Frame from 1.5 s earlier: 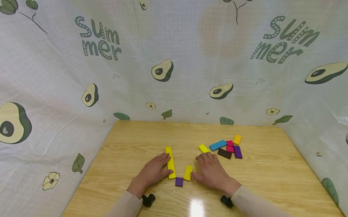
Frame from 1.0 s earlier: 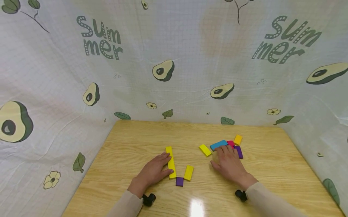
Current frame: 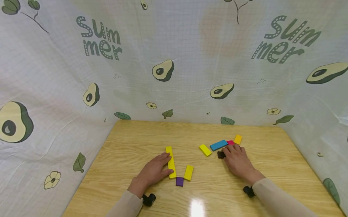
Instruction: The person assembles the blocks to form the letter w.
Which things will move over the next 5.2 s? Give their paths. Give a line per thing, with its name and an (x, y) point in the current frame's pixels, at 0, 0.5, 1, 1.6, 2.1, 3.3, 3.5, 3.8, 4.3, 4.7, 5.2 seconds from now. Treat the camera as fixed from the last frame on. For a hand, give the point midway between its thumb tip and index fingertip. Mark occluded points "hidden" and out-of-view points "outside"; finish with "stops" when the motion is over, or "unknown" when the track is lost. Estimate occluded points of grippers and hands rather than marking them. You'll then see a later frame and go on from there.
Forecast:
dark brown rectangular block: (223, 155) (222, 155) (223, 155) (221, 157) (206, 154) (193, 158) stops
right hand: (226, 156) (227, 156) (227, 157) (226, 160) (210, 158) (196, 159) stops

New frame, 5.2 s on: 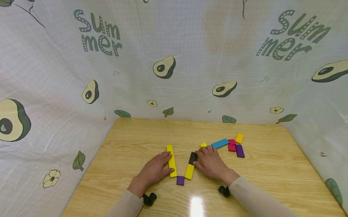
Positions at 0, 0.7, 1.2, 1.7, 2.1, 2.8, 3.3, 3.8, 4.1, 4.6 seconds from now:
right hand: (196, 160) (195, 164) (195, 164) (195, 164) (195, 164) (195, 164) (195, 164) (195, 164) (202, 159) (226, 150)

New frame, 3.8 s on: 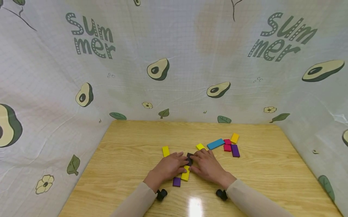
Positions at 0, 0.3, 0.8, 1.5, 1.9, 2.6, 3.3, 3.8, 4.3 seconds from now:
pink square block: (227, 148) (227, 148) (227, 148) (227, 149) (226, 151) (211, 151) (199, 154) (201, 151) (197, 152)
right hand: (191, 164) (198, 160) (221, 150) (232, 151) (231, 153) (215, 155) (203, 156) (205, 154) (201, 154)

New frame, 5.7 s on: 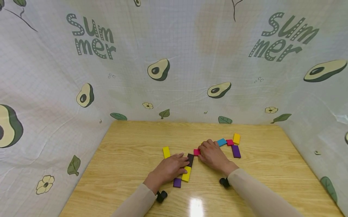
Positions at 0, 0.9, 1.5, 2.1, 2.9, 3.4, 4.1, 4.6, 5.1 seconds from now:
purple rectangular block: (236, 151) (236, 151) (236, 151) (236, 151) (236, 151) (235, 152) (236, 154) (230, 154) (221, 156)
right hand: (200, 155) (204, 152) (219, 150) (236, 151) (239, 153) (239, 154) (240, 155) (235, 156) (225, 158)

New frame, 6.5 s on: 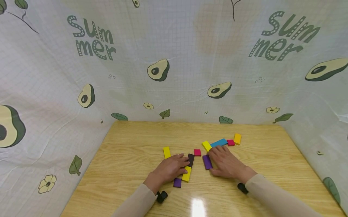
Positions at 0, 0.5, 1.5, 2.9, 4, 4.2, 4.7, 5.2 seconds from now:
right hand: (211, 164) (209, 164) (208, 163) (210, 162) (222, 153) (223, 152) (217, 150) (211, 148)

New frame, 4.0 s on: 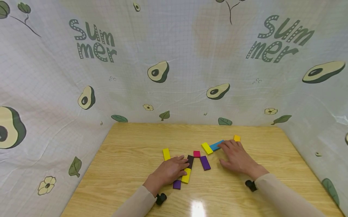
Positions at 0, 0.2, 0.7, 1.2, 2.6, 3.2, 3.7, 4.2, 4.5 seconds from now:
yellow rectangular block: (207, 148) (207, 148) (207, 148) (207, 148) (208, 145) (214, 149) (217, 156) (218, 166) (218, 172)
right hand: (221, 154) (222, 152) (217, 150) (210, 149) (210, 147) (216, 151) (219, 157) (220, 169) (219, 174)

